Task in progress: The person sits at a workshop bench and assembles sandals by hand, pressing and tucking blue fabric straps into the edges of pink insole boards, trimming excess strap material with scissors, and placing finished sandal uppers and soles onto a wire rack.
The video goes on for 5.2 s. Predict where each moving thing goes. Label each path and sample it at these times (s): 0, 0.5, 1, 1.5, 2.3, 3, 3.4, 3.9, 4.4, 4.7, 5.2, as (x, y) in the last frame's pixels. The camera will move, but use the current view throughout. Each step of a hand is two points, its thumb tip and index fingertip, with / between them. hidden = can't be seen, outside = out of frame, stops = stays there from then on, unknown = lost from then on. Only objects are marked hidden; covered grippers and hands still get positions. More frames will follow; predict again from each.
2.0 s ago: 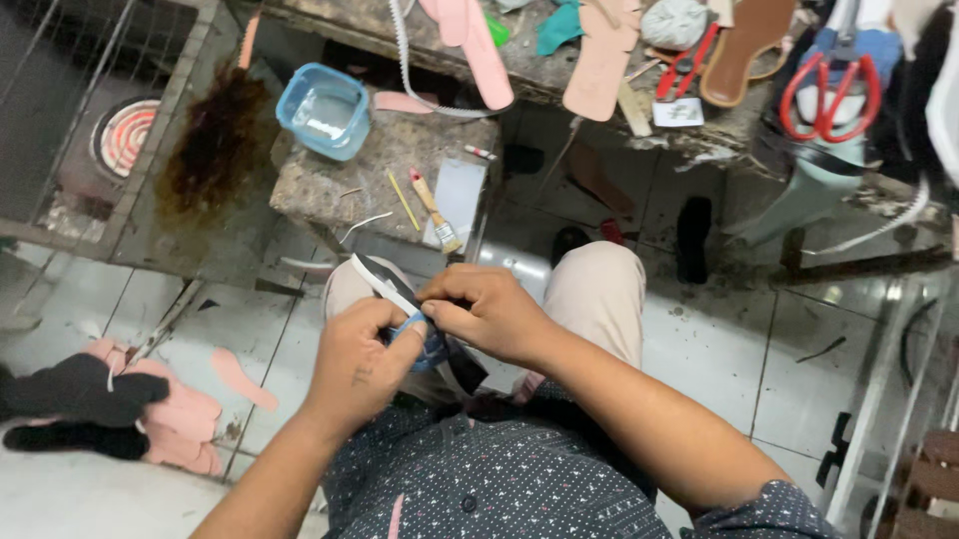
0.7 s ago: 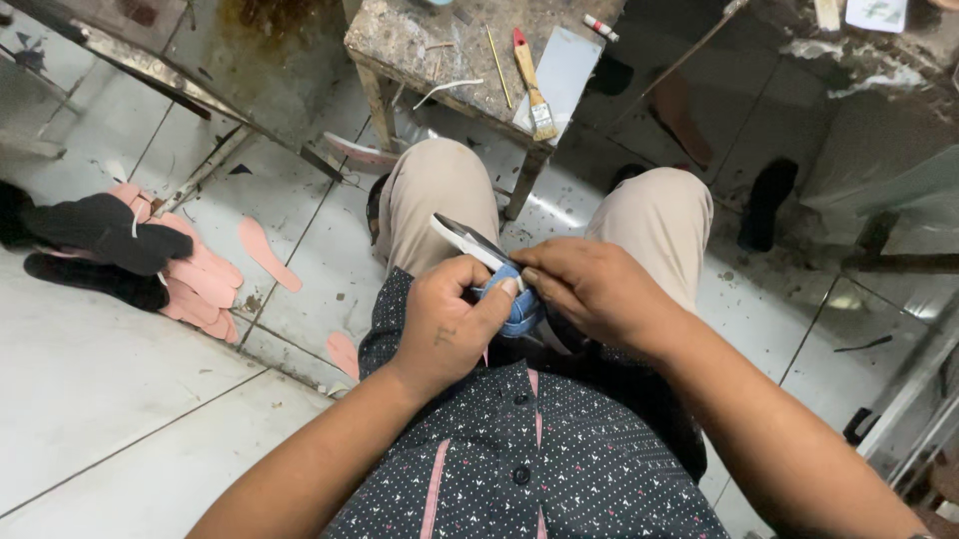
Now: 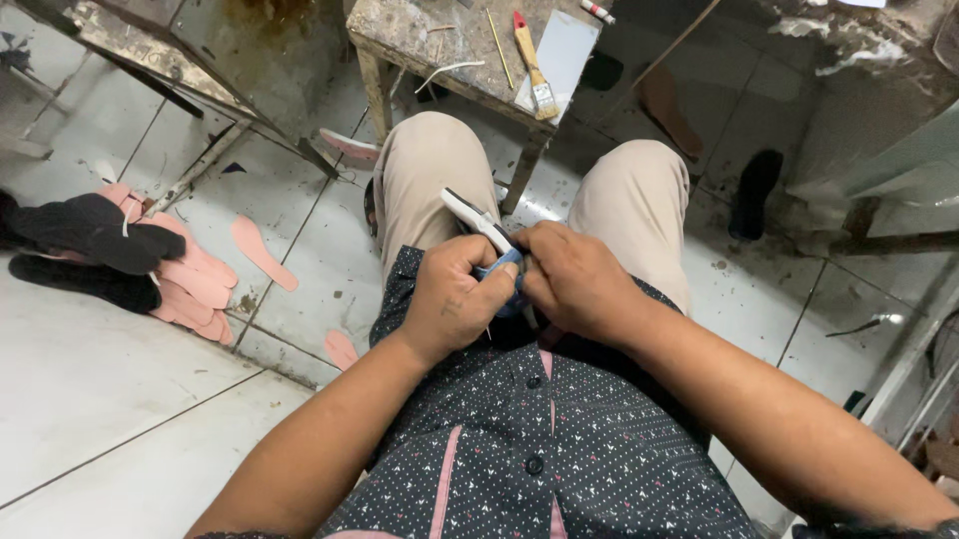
pink sandal insole with blue straps: (498, 262) (502, 259) (508, 264) (497, 250) (506, 252) (502, 274) (506, 272) (504, 273) (510, 269) (555, 224) (572, 283)
black outsole with pink and white residue: (482, 219) (487, 217) (495, 222) (485, 203) (490, 194) (485, 218) (493, 218) (495, 222) (505, 222) (580, 234) (581, 303)
left hand: (510, 269)/(492, 279) (517, 266)/(501, 280) (516, 270)/(498, 281) (513, 271)/(492, 274) (524, 268)/(501, 273) (510, 243)/(460, 184) (523, 248)/(476, 189) (512, 254)/(484, 183) (527, 258)/(494, 173) (586, 203)/(583, 104) (620, 230)/(623, 246)
right hand: (526, 270)/(516, 243) (525, 263)/(522, 238) (525, 248)/(512, 233) (522, 244)/(522, 231) (524, 234)/(520, 211) (524, 257)/(508, 234) (525, 252)/(513, 228) (525, 266)/(514, 230) (535, 260)/(521, 227) (597, 267)/(594, 213) (649, 286)/(655, 228)

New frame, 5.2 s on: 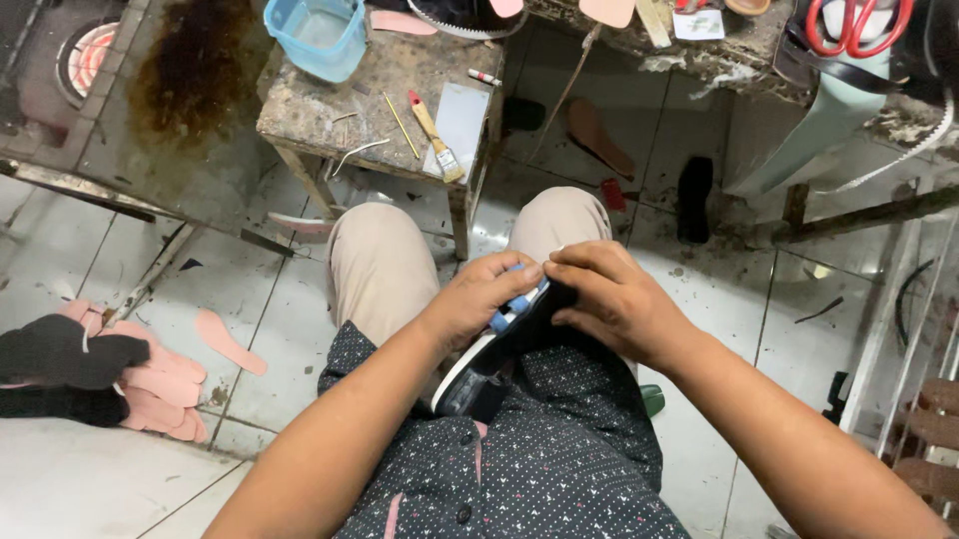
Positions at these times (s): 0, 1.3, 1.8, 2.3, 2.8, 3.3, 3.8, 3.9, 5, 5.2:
pink sandal insole with blue straps: (494, 329) (495, 305) (492, 313) (454, 284) (421, 316) (435, 311) (448, 320) (454, 318) (366, 292) (300, 283)
black outsole with pink and white residue: (506, 347) (489, 331) (469, 357) (452, 242) (441, 258) (433, 270) (455, 291) (474, 320) (403, 273) (362, 270)
left hand: (533, 271)/(542, 284) (524, 267)/(518, 280) (522, 266)/(519, 266) (475, 273)/(429, 199) (428, 294)/(394, 258) (435, 288)/(400, 246) (459, 319)/(428, 250) (467, 321)/(437, 251) (366, 306)/(399, 240) (278, 290)/(297, 211)
right hand: (563, 321)/(551, 268) (557, 296)/(549, 275) (548, 295)/(541, 278) (484, 300)/(474, 267) (443, 296)/(423, 275) (453, 280)/(445, 271) (458, 305)/(446, 271) (473, 301)/(460, 278) (400, 296)/(410, 318) (366, 275)/(358, 301)

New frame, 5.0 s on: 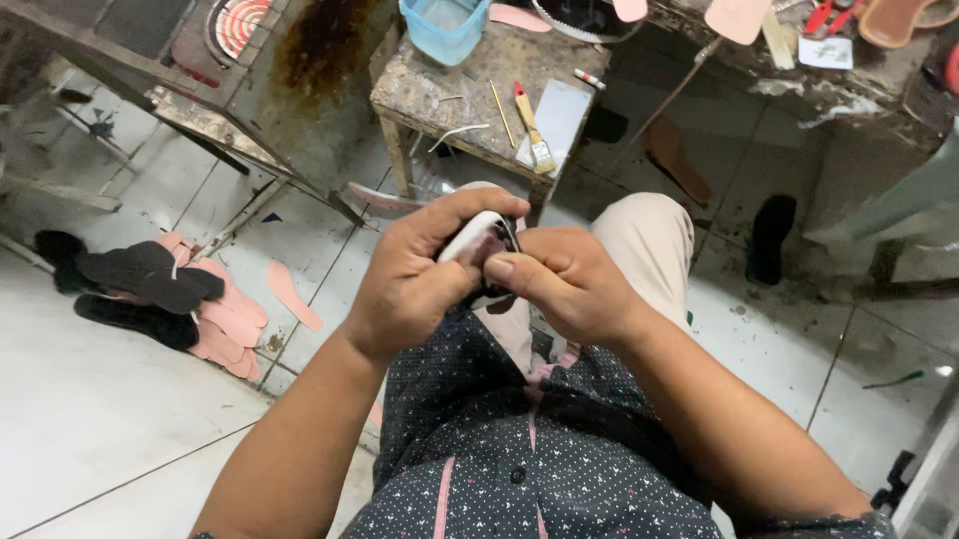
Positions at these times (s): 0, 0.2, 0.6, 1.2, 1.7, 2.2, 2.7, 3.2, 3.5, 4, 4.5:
pink sandal insole with blue straps: (468, 258) (407, 240) (440, 233) (374, 177) (339, 158) (335, 185) (347, 164) (428, 183) (525, 278) (559, 295) (559, 292)
black outsole with pink and white residue: (503, 247) (470, 247) (487, 263) (466, 253) (463, 253) (499, 343) (519, 331) (821, 294) (752, 411) (708, 210) (708, 210)
flat metal shank strip: hidden hidden hidden (400, 194) (359, 175) (344, 196) (357, 170) (434, 213) (521, 288) (554, 297) (551, 301)
left hand: (467, 270)/(509, 215) (392, 242)/(424, 172) (457, 224)/(457, 188) (360, 127)/(368, 131) (347, 162)/(300, 136) (332, 161)/(326, 153) (381, 187)/(415, 195) (420, 236)/(459, 225) (510, 298)/(531, 290) (545, 309)/(560, 277) (543, 318)/(558, 283)
right hand: (499, 267)/(499, 292) (464, 245)/(449, 269) (472, 226)/(473, 276) (491, 274)/(493, 310) (491, 267)/(483, 275) (543, 386)/(541, 400) (582, 355)/(568, 357) (877, 346)/(868, 343) (814, 389)/(801, 394) (756, 335)/(746, 322) (616, 325)/(620, 306)

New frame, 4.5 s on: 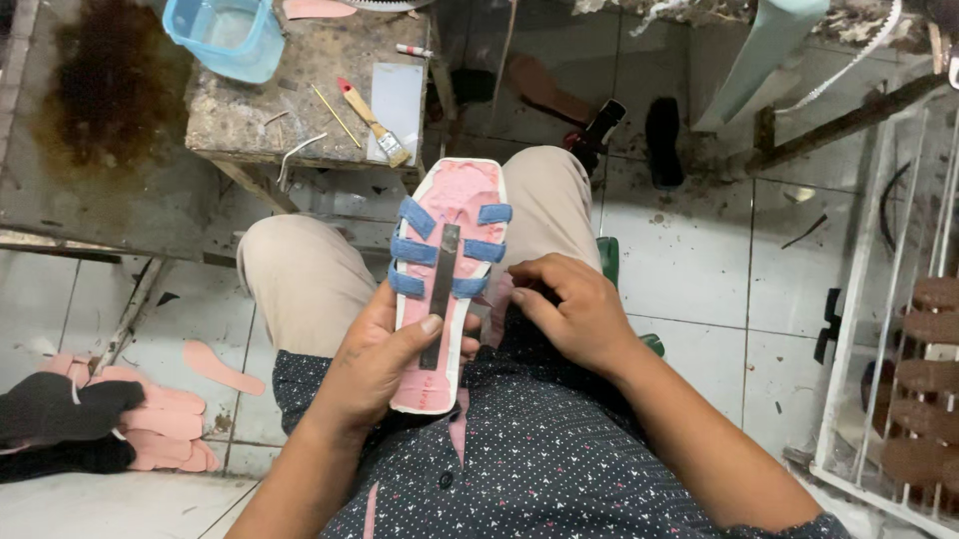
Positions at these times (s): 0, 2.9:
black sole with blue-edged heel: (664, 142) (637, 173)
right hand: (519, 293)/(518, 272) (661, 236)/(635, 214)

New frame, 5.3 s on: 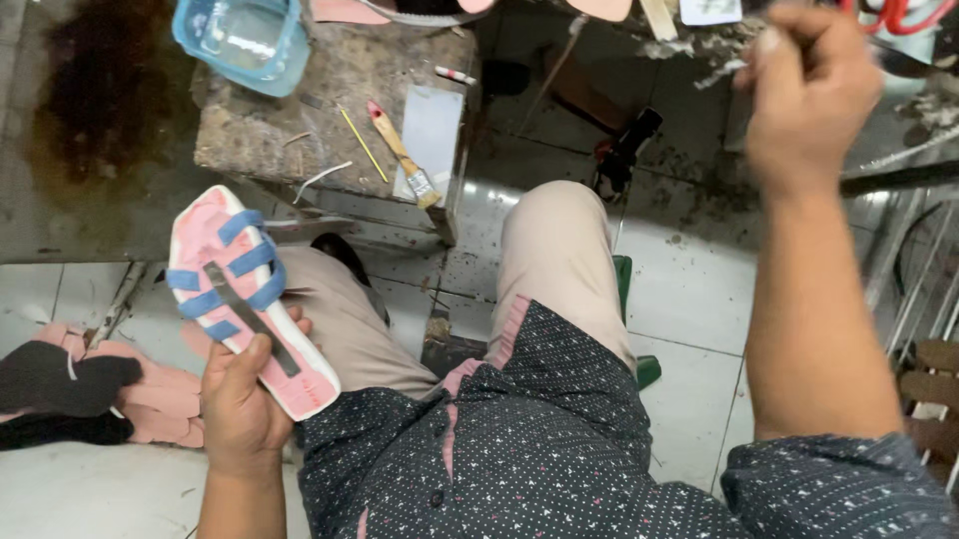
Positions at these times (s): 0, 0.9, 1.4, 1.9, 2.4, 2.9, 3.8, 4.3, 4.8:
pink sandal insole with blue straps: (252, 302) hidden hidden (180, 254) (352, 284) (457, 345) (245, 338) (329, 345) (424, 381)
black outsole with pink and white residue: (626, 150) (615, 184) (635, 216) (659, 254) (683, 238) (633, 296) stops
flat metal shank strip: (252, 319) hidden hidden hidden (359, 301) (470, 363) (430, 118) (401, 120) (401, 120)
right hand: (773, 40)/(767, 38) (597, 188)/(608, 192) (616, 179)/(617, 171) (667, 297)/(669, 279) (679, 262)/(686, 245) (498, 376)/(493, 325) (467, 137)/(475, 130) (411, 286)/(403, 255) (494, 358)/(498, 333)

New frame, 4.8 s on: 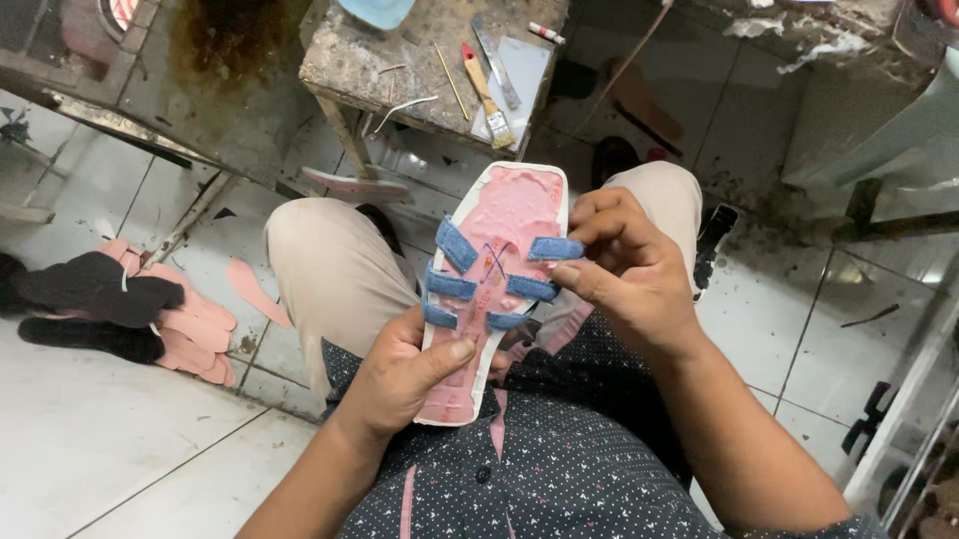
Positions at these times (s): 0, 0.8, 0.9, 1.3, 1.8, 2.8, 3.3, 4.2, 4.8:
pink sandal insole with blue straps: (487, 292) (489, 304) (501, 296) (452, 279) (470, 285) (461, 294) (467, 317) (468, 288) (480, 299)
left hand: (465, 346)/(486, 311) (478, 354)/(498, 328) (482, 358)/(502, 328) (450, 323)/(470, 297) (462, 334)/(480, 304) (450, 330)/(482, 315) (459, 329)/(483, 324) (456, 355)/(467, 317) (468, 357)/(475, 332)
right hand: (564, 274)/(572, 249) (558, 251)/(556, 244) (569, 236)/(557, 237) (567, 251)/(564, 218) (555, 259)/(563, 222) (587, 268)/(592, 243) (526, 285)/(529, 250) (522, 291)/(521, 265) (511, 319)/(523, 307)

